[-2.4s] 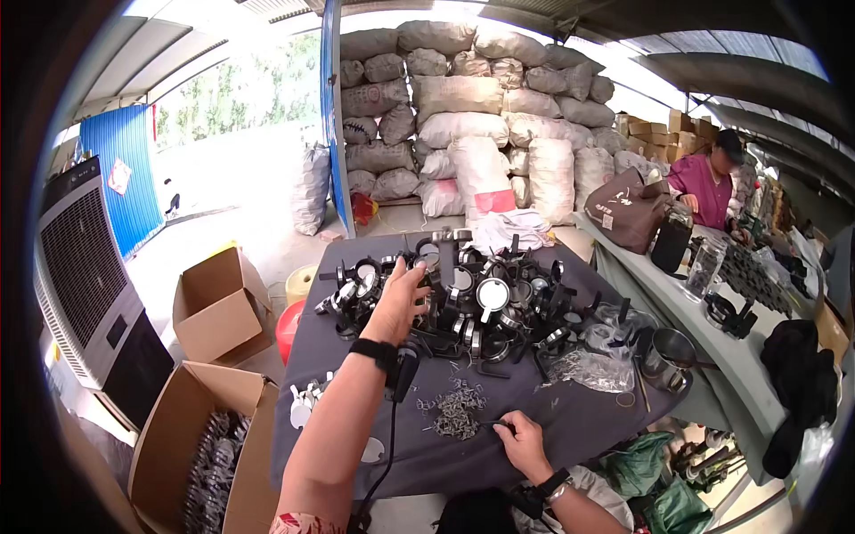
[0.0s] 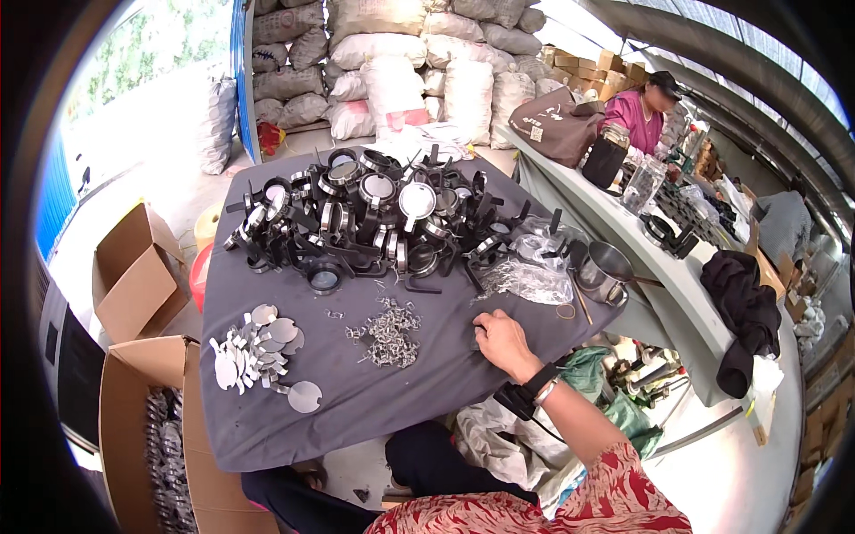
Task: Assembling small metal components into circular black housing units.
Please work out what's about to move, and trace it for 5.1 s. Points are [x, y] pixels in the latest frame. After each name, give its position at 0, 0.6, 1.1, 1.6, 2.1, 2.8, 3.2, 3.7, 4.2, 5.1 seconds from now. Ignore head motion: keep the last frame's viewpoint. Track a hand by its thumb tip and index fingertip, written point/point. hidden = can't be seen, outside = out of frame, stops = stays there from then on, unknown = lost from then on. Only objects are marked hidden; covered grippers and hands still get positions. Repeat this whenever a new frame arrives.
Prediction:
black circular housing with handle: hidden hidden [183, 484] [334, 423] [339, 421] [418, 368] [389, 373] [394, 368] [386, 372] [322, 398]
flat metal disc with tab: [305, 396] [305, 396] [305, 396] [305, 396] [305, 396] [312, 392] [310, 393] [301, 385] [296, 380] [287, 368]
right hand: [480, 331]/[478, 324] [477, 334]/[482, 328] [392, 384]/[391, 362] [382, 448]/[369, 417] [385, 454]/[389, 441] [438, 402]/[438, 401] [411, 414]/[410, 408] [415, 413]/[417, 406] [402, 420]/[404, 407] [366, 430]/[364, 429]

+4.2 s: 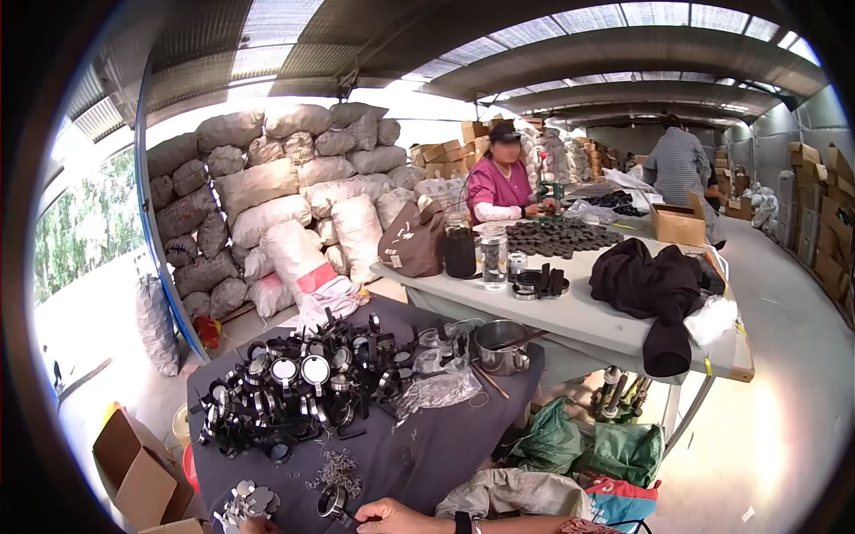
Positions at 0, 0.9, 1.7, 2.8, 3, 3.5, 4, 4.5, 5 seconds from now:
black circular housing with handle: [333, 502] [300, 532] [281, 523] [307, 518] stops
flat metal disc with tab: [279, 524] [265, 516] [299, 507] [281, 515] [281, 514] [286, 510] stops
left hand: [276, 526]/[269, 524] outside/[299, 529] outside/[277, 520] [329, 523]/[296, 505] [329, 522]/[305, 508] [316, 523]/[307, 512] stops
right hand: [360, 532]/[361, 523] outside [317, 496]/[318, 493] [319, 515]/[314, 511] [320, 515]/[316, 512] [315, 514]/[310, 511] [292, 472]/[294, 471] [314, 462]/[310, 462] [300, 468]/[301, 468]

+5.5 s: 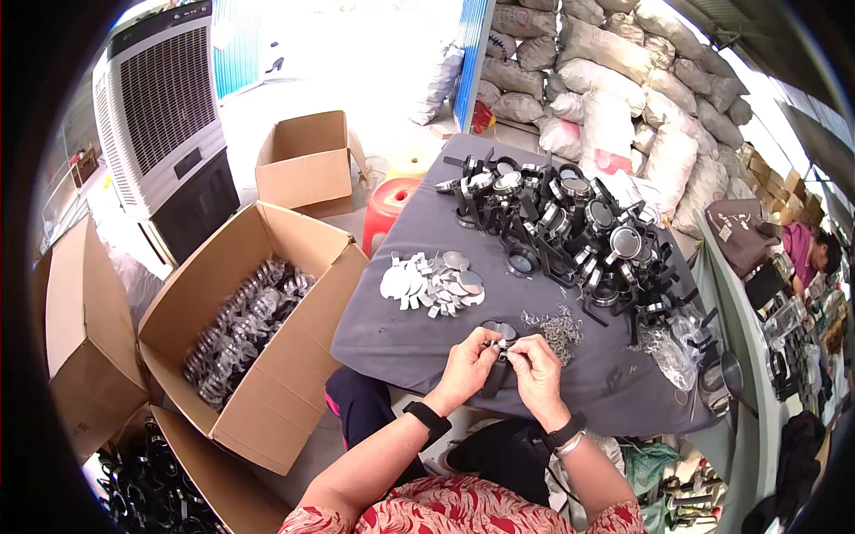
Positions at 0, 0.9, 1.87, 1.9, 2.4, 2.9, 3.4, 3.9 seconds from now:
right hand: [512, 352]/[515, 351] [524, 350]/[530, 348] [504, 368]/[501, 354] [504, 366]/[500, 353] [623, 368]/[622, 368] [627, 375]/[631, 375] [631, 377]/[634, 376] [625, 366]/[628, 361]

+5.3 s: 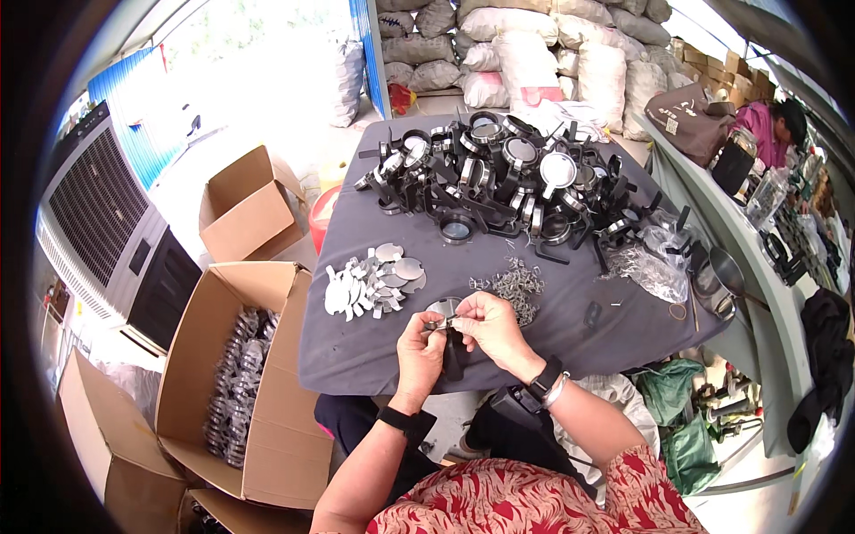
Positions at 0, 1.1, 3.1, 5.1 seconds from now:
black circular housing with handle: [446, 322] [444, 331] [453, 330] outside
flat metal disc with tab: [444, 310] [446, 323] [455, 323] hidden
left hand: [441, 328]/[442, 321] [437, 336]/[443, 330] [435, 343]/[428, 340] outside
right hand: [454, 320]/[457, 314] [440, 346]/[447, 319] [480, 315]/[484, 311] [593, 287]/[596, 274]

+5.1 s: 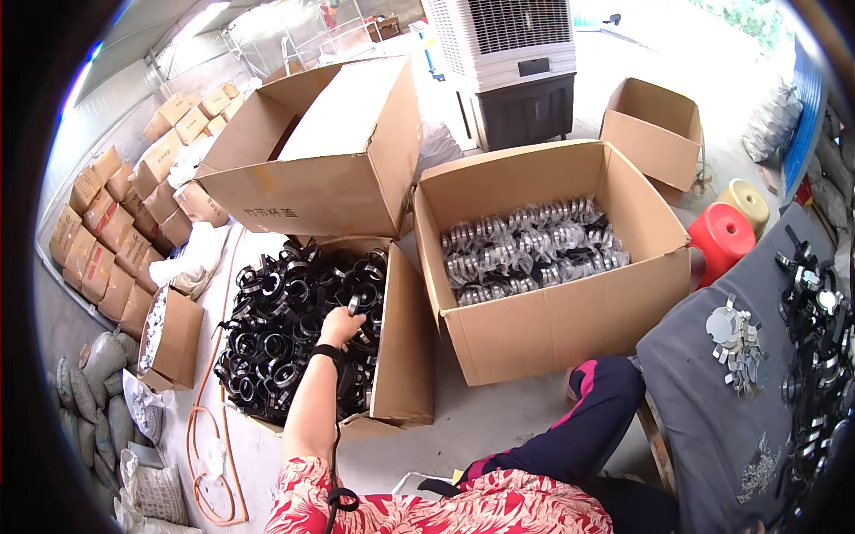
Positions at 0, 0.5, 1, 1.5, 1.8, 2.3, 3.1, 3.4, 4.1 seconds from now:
black circular housing with handle: [354, 307] [675, 352] [733, 434] [734, 425] [736, 428] [730, 425] stops
flat metal disc with tab: hidden hidden hidden hidden [759, 358] [765, 402] [742, 417] [736, 418] [734, 423]
left hand: [363, 319]/[354, 321] [672, 380]/[660, 378] [719, 454]/[735, 431] [722, 455]/[738, 425] [725, 461]/[742, 429] [714, 448]/[738, 402] [717, 443]/[735, 425] [717, 433]/[725, 429] [717, 434]/[724, 430]
right hand: [756, 525]/[764, 520] [689, 478]/[710, 460] [702, 468]/[701, 467] [746, 360]/[751, 351] [759, 367]/[764, 359] [769, 419]/[774, 420] [727, 443]/[735, 443] [737, 446]/[744, 443] [761, 438]/[765, 437]

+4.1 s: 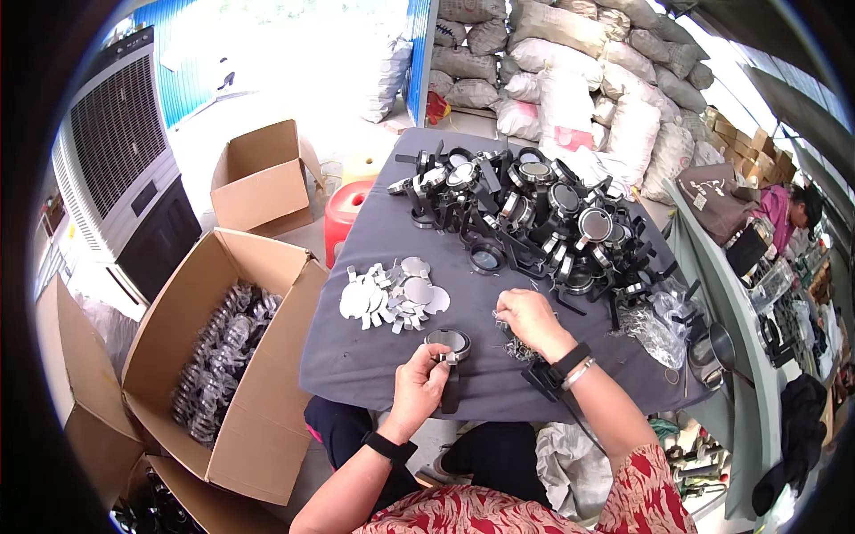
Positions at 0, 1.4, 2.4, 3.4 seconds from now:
small wire spring: [498, 315] [490, 327] [482, 335] [455, 355]
right hand: [500, 314]/[503, 311] [495, 312]/[495, 310] [483, 354]/[484, 355] [462, 362]/[467, 358]

